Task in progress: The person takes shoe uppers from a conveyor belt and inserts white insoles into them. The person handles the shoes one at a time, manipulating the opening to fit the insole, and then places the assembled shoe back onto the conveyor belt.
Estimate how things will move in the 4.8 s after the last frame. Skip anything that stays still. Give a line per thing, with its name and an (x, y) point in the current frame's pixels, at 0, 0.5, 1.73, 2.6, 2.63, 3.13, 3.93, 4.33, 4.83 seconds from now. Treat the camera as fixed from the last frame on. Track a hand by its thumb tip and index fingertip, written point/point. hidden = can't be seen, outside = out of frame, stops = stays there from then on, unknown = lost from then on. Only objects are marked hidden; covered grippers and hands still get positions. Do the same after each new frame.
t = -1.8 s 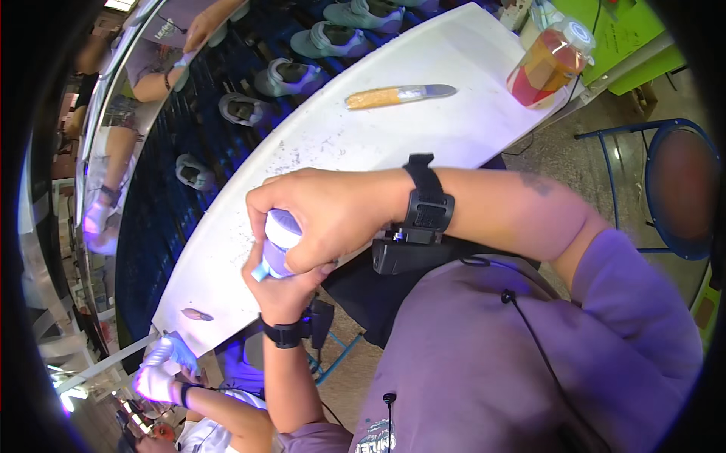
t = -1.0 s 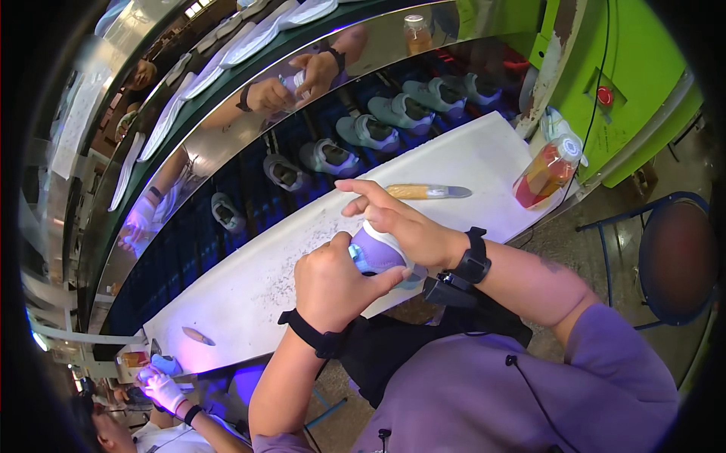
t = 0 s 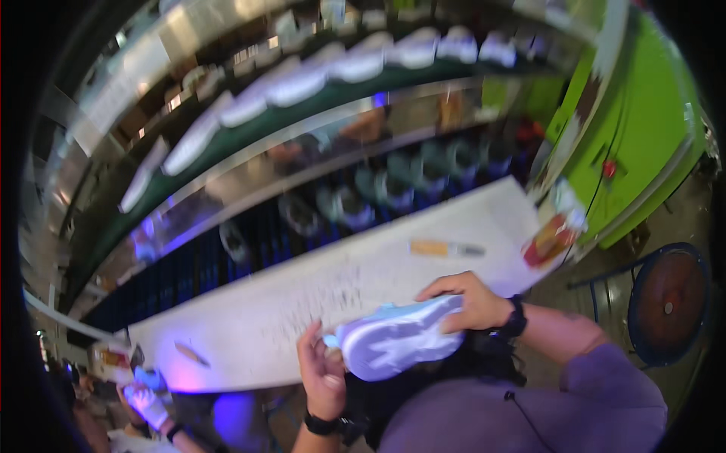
light blue sneaker with white sole: (397, 337) outside hidden hidden hidden hidden hidden hidden hidden
light blue shoe upper: (346, 205) (346, 205) (341, 210) (378, 334) (380, 335) (357, 326) (426, 317) (450, 313) (457, 331)
white and purple sole: (252, 102) (252, 102) (230, 132) (362, 233) (400, 251) (504, 279) (539, 294) (480, 333) (482, 356)
left hand: (335, 377)/(314, 321) (369, 348)/(364, 336) (346, 200)/(327, 199) (369, 368)/(369, 330) (368, 367)/(368, 330) (399, 336)/(381, 305) (434, 321)/(409, 299) (457, 328)/(435, 308) (479, 366)/(454, 364)
right hand: (439, 332)/(420, 295) outside (236, 137)/(234, 115) (394, 201)/(374, 198) (423, 221)/(410, 219) (517, 272)/(511, 270) (554, 268)/(542, 276) (483, 321)/(482, 323) (485, 363)/(494, 341)

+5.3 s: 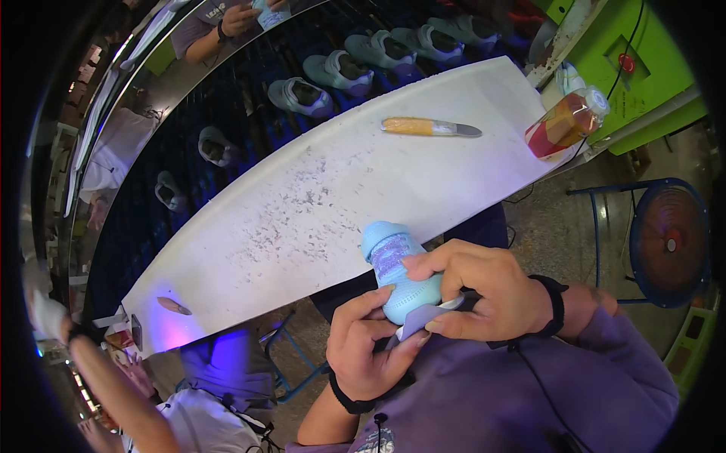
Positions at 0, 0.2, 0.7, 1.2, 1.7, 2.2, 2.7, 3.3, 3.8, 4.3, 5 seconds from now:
light blue shoe upper: (400, 272) (401, 272) (417, 249) (439, 230) (366, 287) (384, 279) (368, 264) (339, 264) (367, 172) (319, 217) (402, 163)
white and purple sole: (424, 317) (424, 317) (449, 288) (457, 260) (389, 312) (414, 315) (383, 300) (357, 296) (400, 166) (334, 179) (408, 145)
left hand: (428, 330)/(393, 326) (429, 328)/(393, 328) (452, 293)/(416, 302) (450, 270)/(421, 263) (375, 353)/(328, 316) (425, 353)/(364, 315) (396, 321)/(356, 285) (345, 301)/(310, 249) (391, 214)/(336, 150) (349, 243)/(318, 204) (421, 190)/(368, 170)
right hand: (430, 330)/(457, 302) (433, 325)/(459, 298) (458, 267)/(430, 252) (475, 231)/(451, 226) (399, 321)/(397, 281) (414, 316)/(427, 291) (396, 305)/(401, 275) (359, 303)/(367, 277) (379, 97)/(351, 133) (329, 213)/(312, 191) (391, 113)/(353, 87)

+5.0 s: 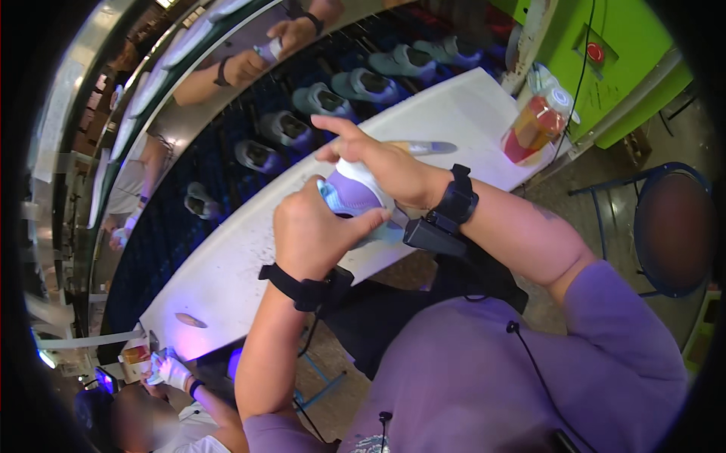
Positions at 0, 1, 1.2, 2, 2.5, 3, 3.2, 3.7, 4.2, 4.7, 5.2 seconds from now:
light blue shoe upper: (354, 198) (335, 17) outside hidden hidden hidden hidden hidden hidden hidden hidden
white and purple sole: (365, 179) (413, 43) hidden hidden hidden hidden hidden hidden hidden hidden hidden
light blue shoe upper: (286, 129) (286, 129) (286, 129) (289, 125) (326, 250) (343, 197) (384, 200) (390, 211) (420, 231) (424, 234) (436, 203)
white and purple sole: (187, 29) (187, 29) (187, 29) (165, 61) (145, 57) (457, 180) (436, 227) (425, 237) (448, 282) (458, 281) (468, 241)
left hand: (383, 217)/(338, 204) (307, 214)/(302, 197) (310, 153)/(301, 156) (300, 131)/(283, 126) (326, 263)/(320, 241) (362, 206)/(346, 193) (374, 209)/(365, 194) (427, 254)/(397, 251) (449, 289)/(421, 284) (450, 282)/(420, 289) (471, 246)/(435, 237)
right hand: (340, 157)/(315, 133) (450, 47)/(414, 5) unknown

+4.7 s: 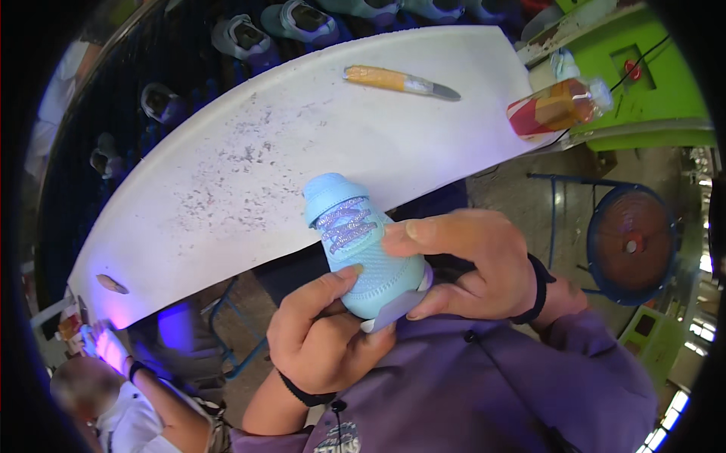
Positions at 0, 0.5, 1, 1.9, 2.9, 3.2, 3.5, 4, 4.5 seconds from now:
light blue shoe upper: (361, 247) (389, 206) (301, 263) (307, 238) (325, 140) (278, 162) (264, 170) (272, 163) (340, 129)
white and purple sole: (399, 306) (418, 256) (325, 286) (313, 298) (386, 131) (317, 131) (299, 135) (308, 112) (374, 102)
left hand: (388, 310)/(347, 321) (424, 261)/(377, 252) (325, 333)/(258, 288) (348, 314)/(285, 273) (354, 198)/(294, 110) (323, 210)/(286, 144) (310, 208)/(277, 158) (324, 193)/(275, 170) (372, 148)/(306, 129)
right hand: (411, 313)/(408, 263) (443, 232)/(406, 220) (345, 316)/(322, 244) (346, 283)/(359, 250) (363, 66)/(317, 84) (306, 204)/(261, 139) (295, 195)/(265, 150) (311, 165)/(275, 90) (362, 70)/(306, 47)

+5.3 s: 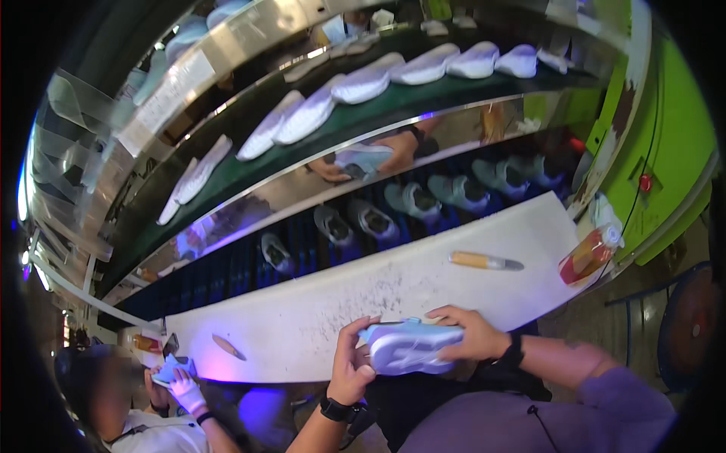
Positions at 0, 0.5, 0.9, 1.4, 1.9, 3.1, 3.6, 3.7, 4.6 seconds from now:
light blue shoe upper: (403, 331) outside outside hidden hidden hidden hidden hidden hidden
white and purple sole: (413, 350) outside hidden hidden hidden hidden hidden hidden hidden
light blue shoe upper: (413, 200) (413, 200) (413, 200) (359, 222) (401, 307) (547, 288) (511, 320) (505, 325) (505, 326)
white and purple sole: (309, 111) (309, 111) (309, 111) (309, 111) (315, 107) (507, 332) (508, 357) (506, 364) (514, 356)
left hand: (375, 361)/(370, 319) (419, 298)/(422, 285) (398, 249)/(383, 235) (379, 220)/(350, 207) (391, 318)/(402, 285) (480, 321)/(455, 301) (496, 373)/(479, 365) (496, 378)/(479, 371) (506, 365)/(488, 367)
right hand: (439, 355)/(430, 316) outside outside (283, 95)/(273, 79) (326, 126)/(335, 110) (504, 335)/(500, 330) (510, 364)/(520, 346) (510, 370)/(521, 352) (522, 355)/(515, 325)

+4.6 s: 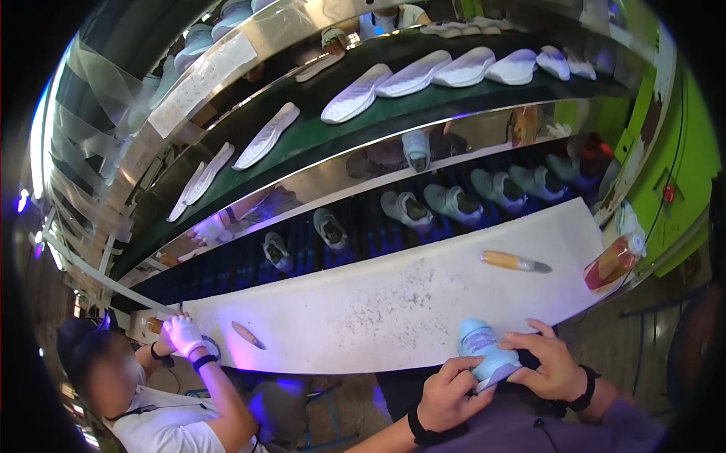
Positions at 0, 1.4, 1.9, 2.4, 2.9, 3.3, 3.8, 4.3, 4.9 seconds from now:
light blue shoe upper: (485, 351) (481, 350) (472, 346) (461, 346) (463, 324) (498, 304) (458, 315) (490, 304) (497, 332)
white and purple sole: (499, 377) (454, 411) (438, 388) (429, 391) (460, 356) (482, 300) (443, 285) (470, 286) (472, 362)
left hand: (491, 383)/(472, 384) (489, 409)/(450, 376) (474, 391)/(452, 358) (458, 385)/(439, 364) (451, 355)/(423, 317) (496, 325)/(476, 289) (457, 333)/(439, 306) (496, 325)/(473, 301) (492, 362)/(469, 318)
right hand: (507, 376)/(504, 345) (481, 401)/(496, 379) (474, 379)/(488, 357) (465, 371)/(475, 351) (511, 307)/(507, 301) (517, 265)/(486, 264) (473, 307)/(463, 287) (503, 307)/(480, 263) (502, 359)/(503, 311)

